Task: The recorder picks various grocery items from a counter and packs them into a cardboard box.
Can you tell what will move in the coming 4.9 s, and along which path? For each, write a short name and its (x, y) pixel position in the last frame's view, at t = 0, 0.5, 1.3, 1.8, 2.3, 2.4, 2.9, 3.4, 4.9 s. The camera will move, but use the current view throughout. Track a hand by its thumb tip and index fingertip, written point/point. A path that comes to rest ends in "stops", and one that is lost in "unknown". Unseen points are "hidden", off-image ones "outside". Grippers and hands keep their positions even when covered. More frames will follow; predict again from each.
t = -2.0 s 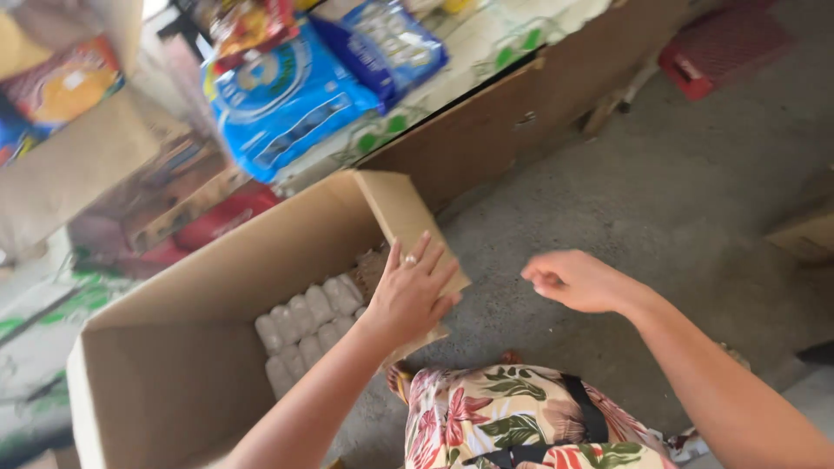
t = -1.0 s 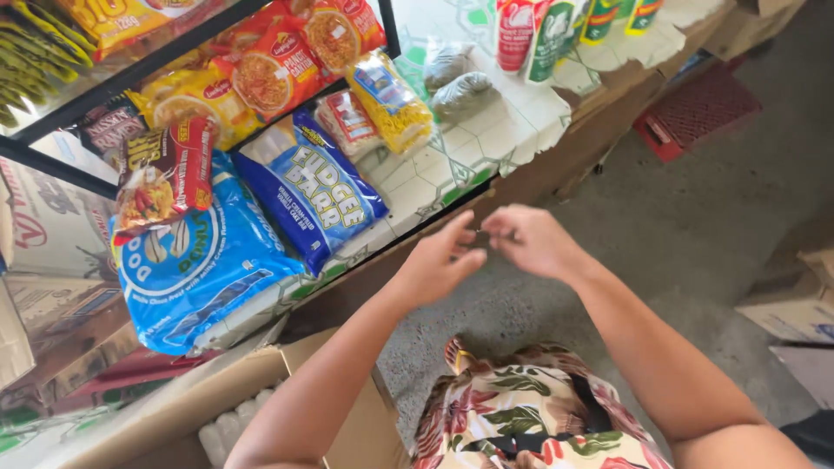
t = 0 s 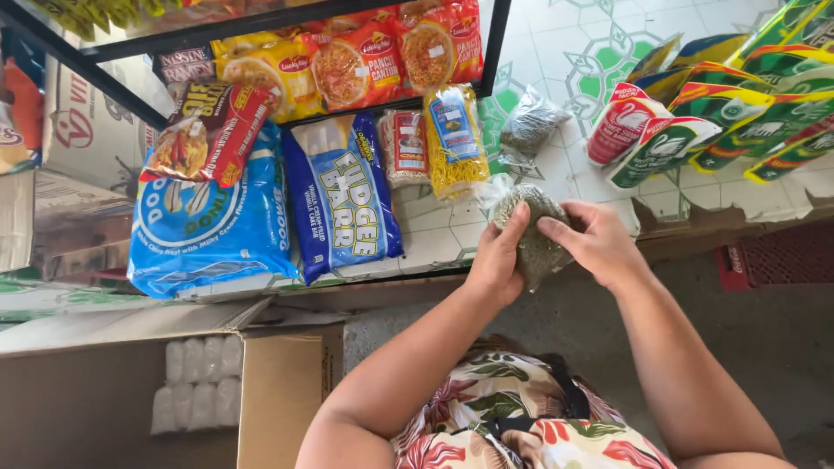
clear bag of mung beans: (532, 232) (482, 291) (449, 343) outside outside outside outside outside (243, 323)
clear bag of mung beans: (528, 126) (534, 128) (521, 212) (466, 300) (274, 456) outside (116, 422) (100, 395) (289, 309)
left hand: (520, 208)/(527, 204) (456, 258)/(488, 264) (410, 324)/(439, 307) (354, 464)/(385, 423) outside outside outside outside (248, 319)/(256, 311)
right hand: (550, 220)/(546, 219) (541, 135)/(519, 113) (531, 200)/(514, 178) (463, 265)/(438, 268) (243, 447)/(233, 435) outside/(211, 460) (64, 428)/(66, 407) (44, 403)/(67, 376) (283, 299)/(297, 294)

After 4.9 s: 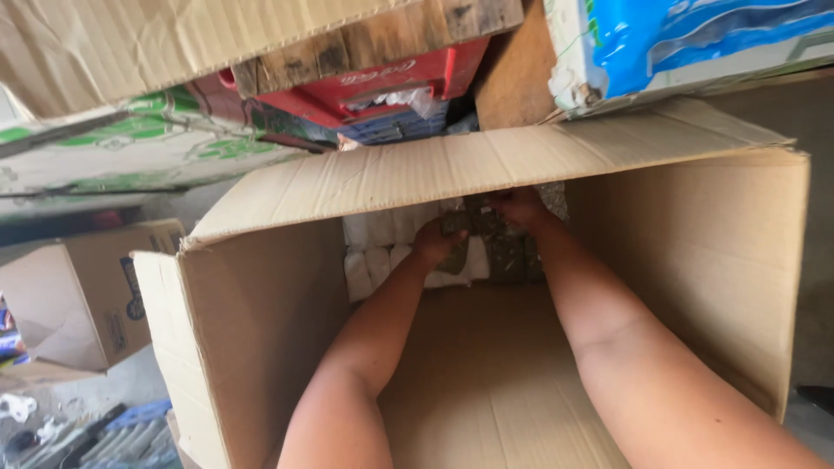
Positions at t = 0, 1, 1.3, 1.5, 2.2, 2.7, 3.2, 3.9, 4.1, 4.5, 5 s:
clear bag of mung beans: (452, 241) hidden hidden hidden (493, 292) (505, 301) (505, 301) hidden hidden hidden hidden
clear bag of mung beans: (485, 215) hidden hidden hidden (484, 223) (506, 243) stops
left hand: (467, 234)/(461, 224) (487, 270)/(484, 240) (487, 237)/(491, 222) (492, 226)/(489, 215) (478, 299)/(466, 285) outside outside outside outside outside outside
right hand: (488, 203)/(495, 194) (492, 244)/(490, 234) (486, 270)/(484, 267) (482, 278)/(479, 277) (490, 287)/(497, 281) (539, 339)/(544, 318) outside outside outside outside outside

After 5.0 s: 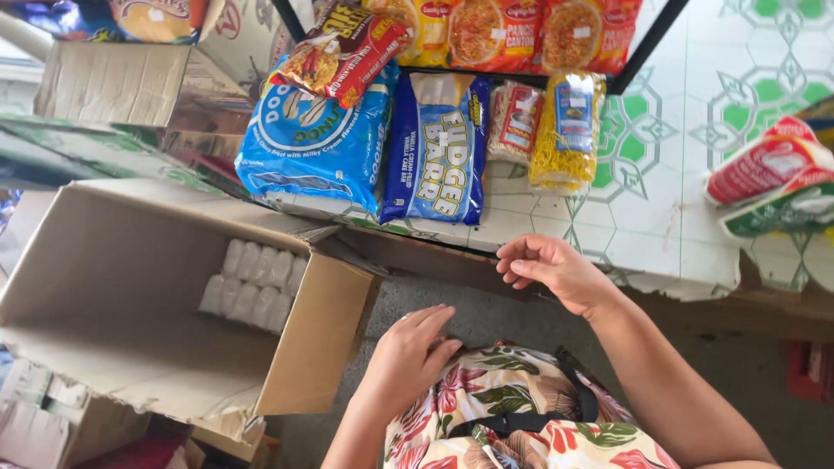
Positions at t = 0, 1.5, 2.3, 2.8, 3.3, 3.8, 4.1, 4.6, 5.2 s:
red-orange pancit canton noodle pack: (495, 33) (495, 33) (495, 33) (502, 19) (505, 28) (506, 90) (486, 117) (439, 247) (246, 449)
red-orange pancit canton noodle pack: hidden hidden hidden hidden hidden (452, 72) (435, 94) (384, 214) (162, 451)
left hand: (457, 345)/(451, 310) (450, 205)/(453, 168) (499, 154)/(492, 104) (484, 131)/(470, 86) (499, 115)/(486, 89) (484, 106)/(473, 74) (482, 125)/(467, 95) (404, 273)/(393, 219) outside/(180, 451)
right hand: (514, 267)/(502, 260) (546, 132)/(536, 126) (529, 48)/outside (504, 45)/outside (505, 60)/outside (494, 94)/(514, 46) (479, 127)/(493, 67) (442, 254)/(428, 196) outside/(220, 403)

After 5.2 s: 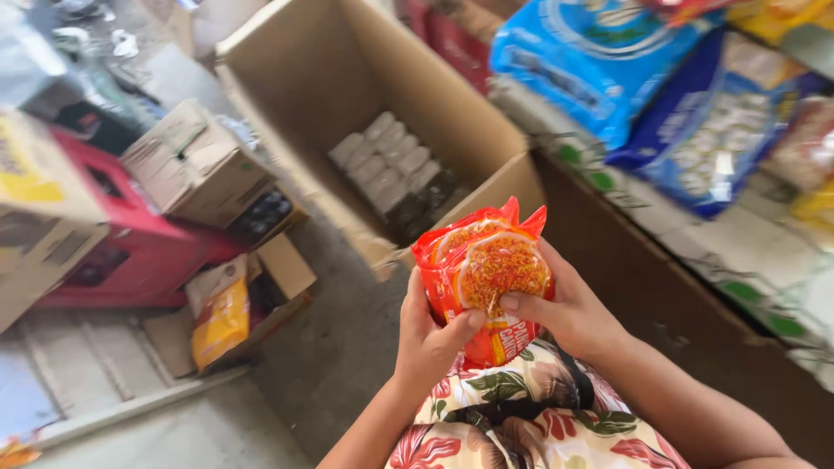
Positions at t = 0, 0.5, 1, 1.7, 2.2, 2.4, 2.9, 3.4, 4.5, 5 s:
red-orange pancit canton noodle pack: (498, 289) (247, 286) (188, 103) outside (426, 35) (432, 50) (435, 51) hidden hidden hidden
red-orange pancit canton noodle pack: (450, 248) (219, 268) (174, 107) outside outside outside outside outside (436, 67) (439, 64)
left hand: (479, 310)/(456, 257) (272, 300)/(271, 272) (228, 147)/(223, 130) (314, 4)/(342, 5) outside outside outside (410, 16)/(407, 16) (445, 95)/(454, 71) (449, 98)/(459, 74)
right hand: (502, 301)/(495, 239) (311, 295)/(312, 254) (254, 158)/(261, 119) (375, 50)/(387, 39) (448, 74)/(453, 71) (440, 81)/(444, 76) (431, 80)/(438, 76) (447, 69)/(442, 69) (455, 82)/(463, 85) (454, 98)/(465, 100)

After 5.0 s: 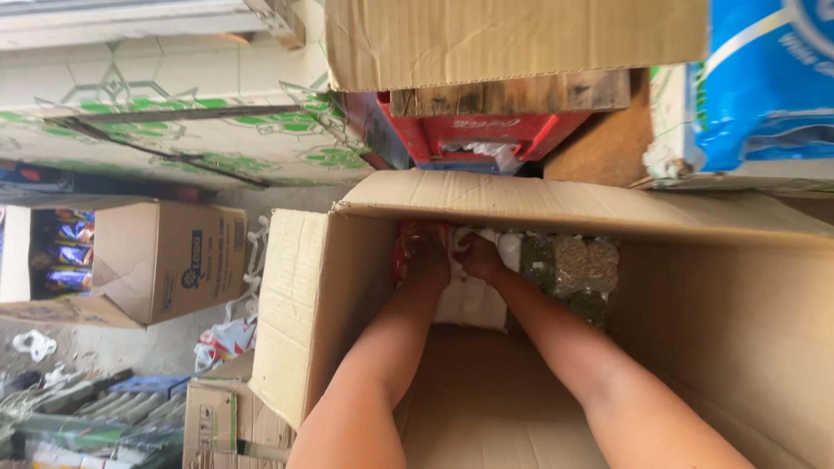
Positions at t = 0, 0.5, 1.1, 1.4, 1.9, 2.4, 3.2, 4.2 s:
red-orange pancit canton noodle pack: (420, 248) (434, 284) stops
left hand: (449, 259)/(432, 226) (507, 330)/(501, 300) outside outside outside outside outside outside
right hand: (454, 254)/(460, 242) (523, 307)/(514, 287) outside outside outside outside outside outside

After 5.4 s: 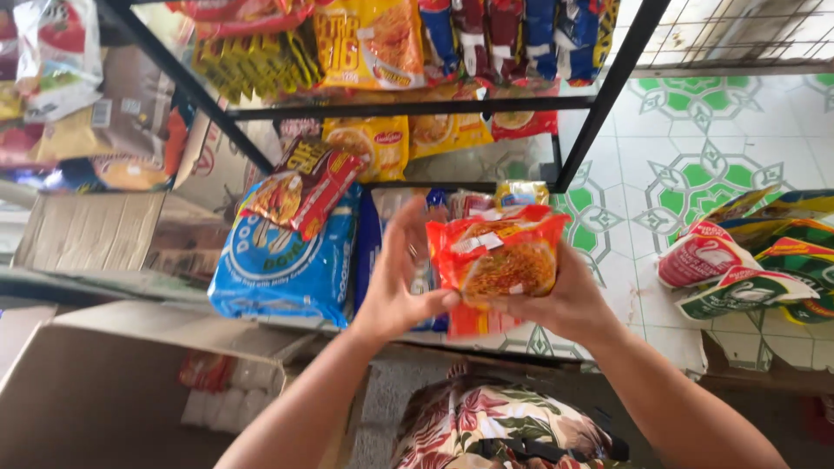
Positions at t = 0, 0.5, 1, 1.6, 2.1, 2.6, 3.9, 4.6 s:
red pancit canton noodle pack: (506, 267) (448, 463) outside outside outside outside hidden hidden
red pancit canton noodle pack: (450, 248) outside outside outside outside outside (51, 347) (183, 318)
left hand: (462, 302)/(421, 203) outside/(393, 434) outside outside outside outside (43, 336)/(56, 331) (186, 323)/(183, 297)
right hand: (498, 303)/(503, 239) outside/(426, 415) outside outside outside outside (192, 316)/(203, 309) (192, 313)/(208, 299)

